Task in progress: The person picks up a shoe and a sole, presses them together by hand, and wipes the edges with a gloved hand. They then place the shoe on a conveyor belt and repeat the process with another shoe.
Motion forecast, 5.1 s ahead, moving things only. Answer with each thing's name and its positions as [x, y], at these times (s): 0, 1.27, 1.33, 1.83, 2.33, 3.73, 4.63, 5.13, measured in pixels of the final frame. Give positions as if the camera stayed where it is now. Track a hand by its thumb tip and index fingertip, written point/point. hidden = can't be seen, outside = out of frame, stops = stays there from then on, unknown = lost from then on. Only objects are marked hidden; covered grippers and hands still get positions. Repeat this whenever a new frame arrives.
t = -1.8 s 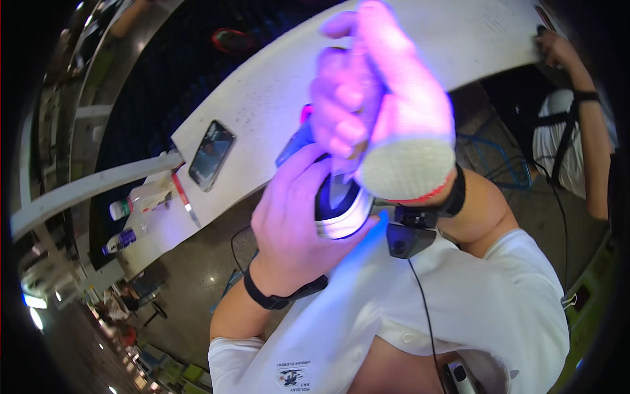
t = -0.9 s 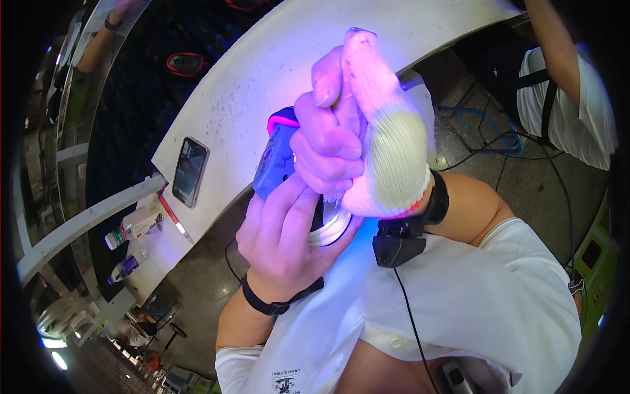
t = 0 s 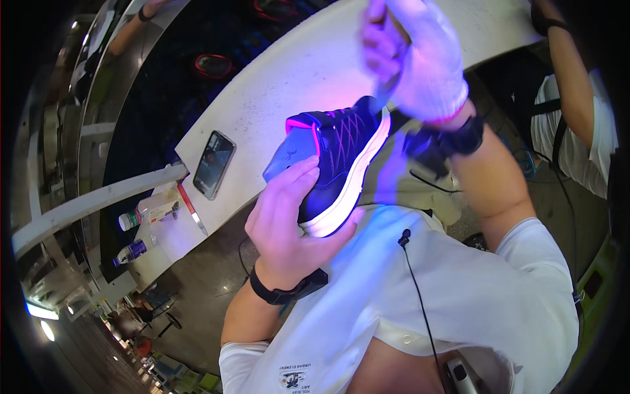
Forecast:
wooden-handled knife: [392, 64] [421, 33] stops
black shoe upper with pink laces: [214, 65] [214, 65] [214, 65] [214, 65] [211, 83] [313, 93] [304, 140] [308, 148]
white and black shoe sole: hidden [70, 104] [70, 104] hidden hidden [399, 94] [314, 176] [325, 186]
left hand: [354, 206]/[316, 173] [272, 204]/[231, 186] [265, 210]/[228, 196] [213, 226]/[192, 218] [208, 73]/[199, 80] [315, 106]/[284, 79] [319, 212]/[293, 192] [321, 221]/[284, 202]

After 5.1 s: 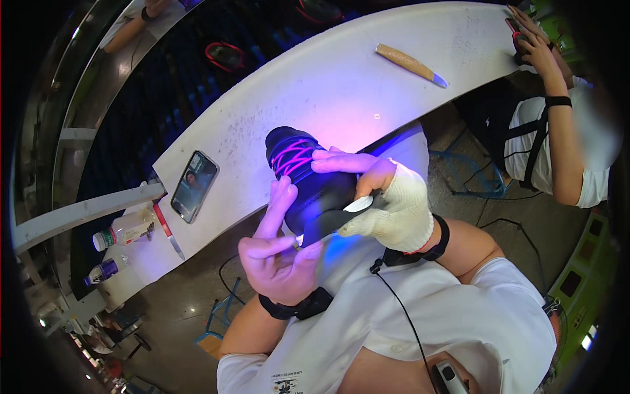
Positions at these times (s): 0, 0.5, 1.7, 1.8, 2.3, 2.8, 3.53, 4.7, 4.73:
black shoe upper with pink laces: [308, 177] [294, 171] [259, 189] [259, 193] [331, 160] [350, 151] [337, 140] [363, 106] [378, 111]
white and black shoe sole: [335, 219] [292, 228] [282, 223] [281, 225] [356, 216] [372, 192] [324, 145] [377, 96] [388, 100]
left hand: [326, 252]/[284, 233] [234, 242]/[242, 214] [277, 235]/[230, 196] [278, 247]/[231, 194] [336, 215]/[320, 189] [378, 204]/[343, 183] [300, 189]/[260, 97] [371, 167]/[320, 112] [376, 178]/[334, 116]
right hand: [336, 230]/[360, 197] [309, 226]/[318, 195] [291, 210]/[291, 201] [293, 213]/[296, 200] [361, 253]/[343, 188] [379, 215]/[387, 166] [377, 103]/[359, 103] [361, 91]/[319, 68] [377, 106]/[329, 68]

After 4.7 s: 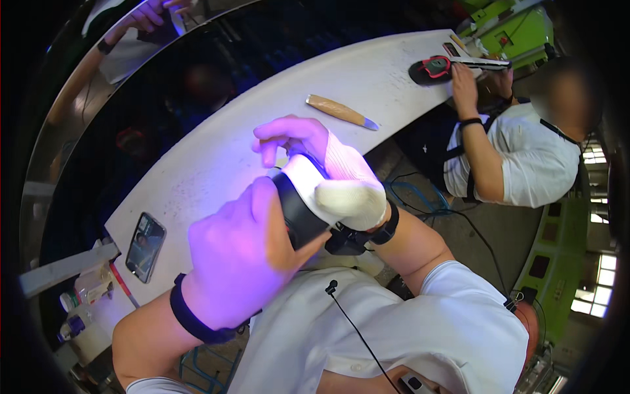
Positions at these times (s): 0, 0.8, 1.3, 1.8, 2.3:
black shoe upper with pink laces: [295, 209] [213, 245] hidden hidden hidden
white and black shoe sole: [310, 181] [237, 261] hidden hidden hidden
black shoe upper with pink collar: [131, 142] [131, 142] [131, 142] [131, 142] [123, 155]
left hand: [311, 239]/[265, 188] [217, 283]/[188, 265] unknown
right hand: [298, 193]/[256, 145] [256, 257]/[247, 192] [315, 128]/[324, 108] [309, 127]/[314, 118] [81, 54]/[94, 27]

